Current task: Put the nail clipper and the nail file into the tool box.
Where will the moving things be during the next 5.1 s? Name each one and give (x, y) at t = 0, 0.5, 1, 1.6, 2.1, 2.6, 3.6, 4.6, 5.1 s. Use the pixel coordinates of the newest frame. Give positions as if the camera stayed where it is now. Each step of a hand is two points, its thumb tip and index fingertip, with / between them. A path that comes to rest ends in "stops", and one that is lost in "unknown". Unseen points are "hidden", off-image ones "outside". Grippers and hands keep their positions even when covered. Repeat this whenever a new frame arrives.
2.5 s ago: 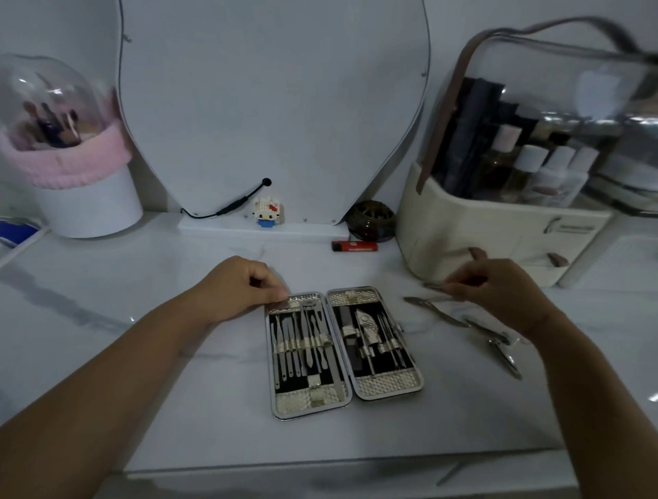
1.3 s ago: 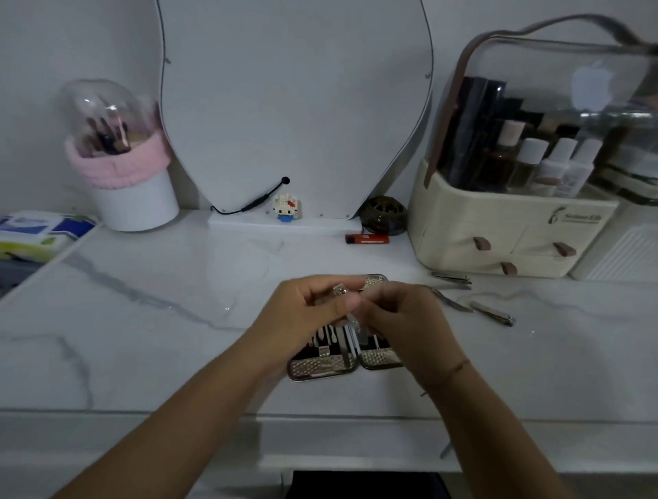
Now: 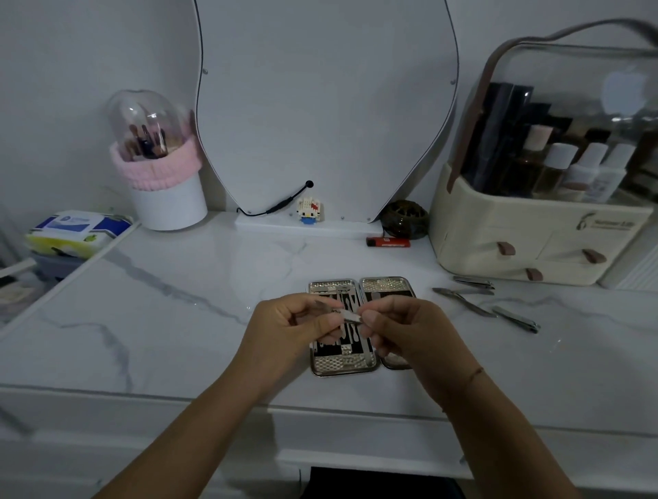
small silver nail clipper: (347, 316) (310, 348) (339, 349) hidden hidden (334, 349) (345, 349) stops
large silver nail clipper: (516, 319) (516, 319) (516, 319) (516, 319) (516, 319) (516, 319) hidden (368, 312) (370, 316)
left hand: (340, 319)/(344, 306) (306, 350)/(309, 345) (330, 344)/(333, 341) (331, 350)/(316, 353) (335, 352)/(332, 349) (336, 349)/(337, 340) (347, 349)/(342, 307) (351, 321)/(359, 314) (340, 319)/(347, 310)
right hand: (365, 315)/(355, 316) (382, 317)/(377, 322) (371, 328)/(367, 333) (309, 328)/(314, 323) (341, 322)/(346, 341) (352, 340)/(354, 345) (515, 322)/(517, 319) (369, 314)/(364, 317) (382, 313)/(377, 308)

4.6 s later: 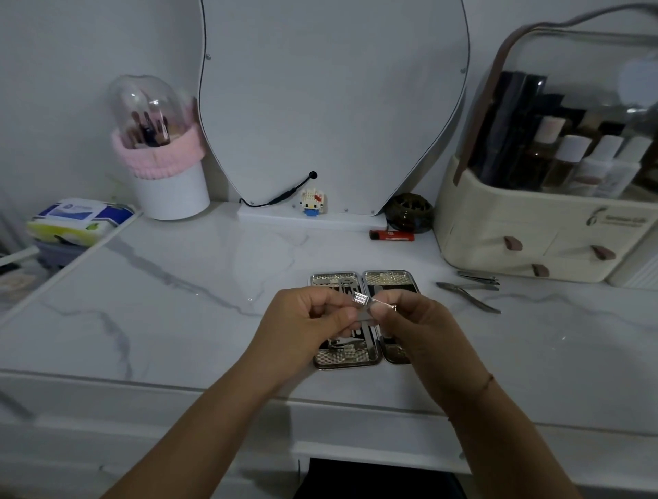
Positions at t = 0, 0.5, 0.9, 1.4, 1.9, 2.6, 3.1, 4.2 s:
large silver nail clipper: (370, 305) (372, 308) (372, 332) (379, 348) (363, 350) (345, 353) (346, 352) (340, 354)
left hand: (353, 313)/(361, 307) (341, 311)/(349, 302) (346, 332)/(349, 322) (338, 371)/(343, 334) (338, 371)/(344, 332) (338, 371)/(342, 330) (338, 370)/(342, 330) (346, 299)/(334, 262)
right hand: (371, 307)/(366, 310) (385, 306)/(379, 301) (387, 314)/(380, 325) (393, 329)/(390, 341) (392, 340)/(383, 339) (360, 344)/(359, 340) (363, 349)/(361, 343) (469, 298)/(472, 299)

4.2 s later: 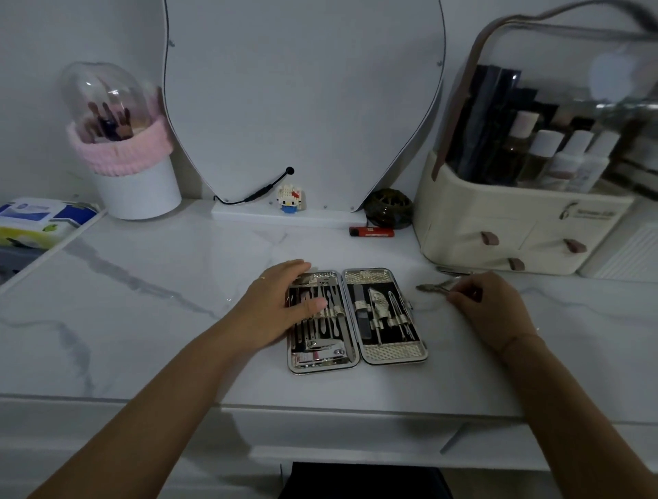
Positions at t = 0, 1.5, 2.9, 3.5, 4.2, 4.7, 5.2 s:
silver cuticle nipper: (442, 288) (410, 277) (397, 277) (387, 282) (376, 291) (377, 297) (377, 299)
left hand: (324, 299)/(312, 261) (381, 293)/(379, 291) (374, 283)/(376, 284) (379, 281)/(380, 281) (378, 283)/(379, 280) (378, 275)/(380, 271) (372, 259)/(376, 260)
right hand: (448, 293)/(451, 295) (417, 281)/(411, 275) (414, 264)/(413, 274) (404, 271)/(400, 276) (389, 274)/(388, 275) (377, 281)/(376, 286) (376, 285)/(377, 290)

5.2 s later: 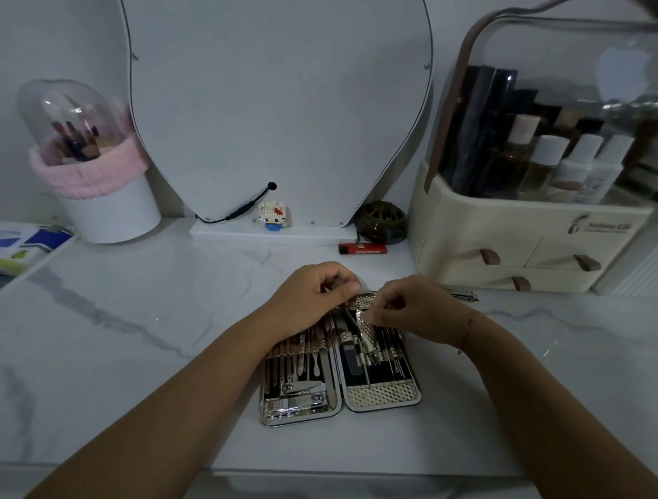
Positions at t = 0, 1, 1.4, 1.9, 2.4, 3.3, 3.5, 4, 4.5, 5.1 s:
slim silver nail clipper: (464, 296) (464, 296) (464, 296) (463, 295) (432, 294) (360, 270) (355, 266) (379, 275) (383, 291) (372, 293)
left hand: (358, 284)/(363, 284) (344, 269)/(349, 276) (341, 267)/(346, 276) (341, 266)/(349, 283) (341, 261)/(350, 275) (339, 257)/(340, 283) (334, 254)/(340, 276) (344, 262)/(349, 276) (337, 263)/(344, 286) (336, 264)/(344, 287)
right hand: (362, 313)/(364, 319) (362, 313)/(370, 317) (362, 314)/(373, 317) (457, 298)/(462, 288) (426, 295)/(436, 302) (373, 254)/(372, 259) (374, 249)/(368, 253) (406, 244)/(386, 255) (407, 262)/(395, 271) (395, 272)/(384, 281)

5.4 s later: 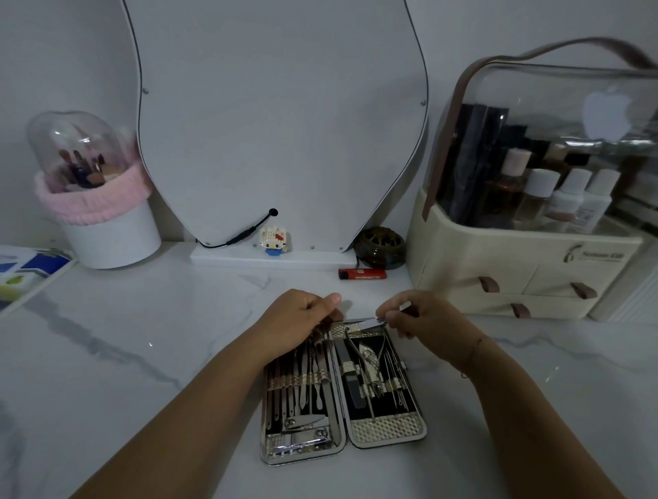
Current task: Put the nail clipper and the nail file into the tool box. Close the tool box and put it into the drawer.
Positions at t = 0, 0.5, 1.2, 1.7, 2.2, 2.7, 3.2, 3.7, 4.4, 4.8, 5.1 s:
gold manicure tool case: (339, 388) (339, 388) (339, 388) (339, 388) (339, 388) (326, 393) (342, 370) (329, 375) (326, 377) (327, 379) (335, 378)
slim silver nail clipper: (368, 324) (362, 323) (354, 325) (354, 330) (362, 333) (362, 333) hidden hidden hidden hidden hidden
left hand: (337, 290)/(345, 314) (337, 290)/(345, 313) (339, 291)/(345, 315) (339, 293)/(343, 316) (310, 287)/(316, 300) (255, 381)/(257, 390) (350, 383)/(357, 371) (329, 430)/(336, 369) (328, 424)/(339, 372) (328, 419)/(316, 353) (326, 406)/(334, 358)
right hand: (386, 310)/(377, 312) (373, 312)/(370, 303) (353, 323)/(343, 317) (366, 327)/(360, 322) (384, 314)/(382, 317) (403, 387)/(394, 389) (366, 412)/(356, 404) (354, 395)/(370, 345) (351, 389)/(366, 352) (366, 383)/(380, 348) (372, 378)/(389, 350)

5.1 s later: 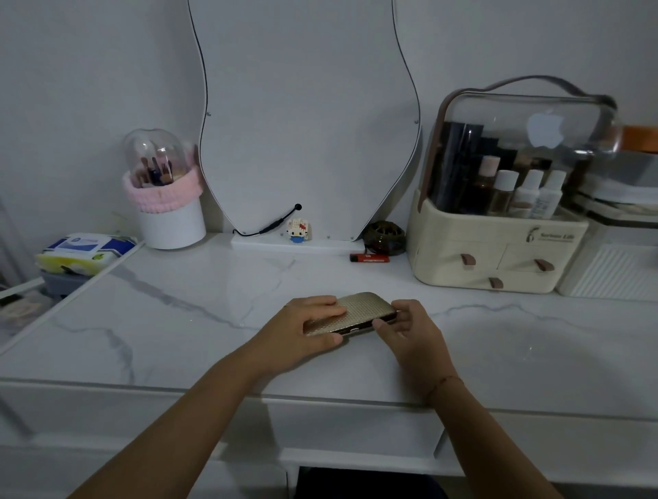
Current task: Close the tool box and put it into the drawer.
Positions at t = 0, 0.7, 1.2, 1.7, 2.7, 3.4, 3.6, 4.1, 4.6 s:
gold manicure tool case: (347, 316) (346, 319) (346, 319) (346, 319) (346, 319) (368, 321) (439, 341) outside outside
white vanity drawer: (565, 444) (565, 444) outside outside outside stops
left hand: (341, 336)/(347, 305) (382, 340)/(362, 289) (531, 464)/(526, 388) outside (476, 380)/(461, 363) (359, 357)/(327, 299) (441, 381)/(397, 304) outside outside/(645, 445)
right hand: (375, 320)/(388, 303) (616, 443)/(600, 442) (611, 453)/(559, 452) outside outside/(640, 452) (406, 313)/(409, 316) (479, 329)/(474, 325) outside outside

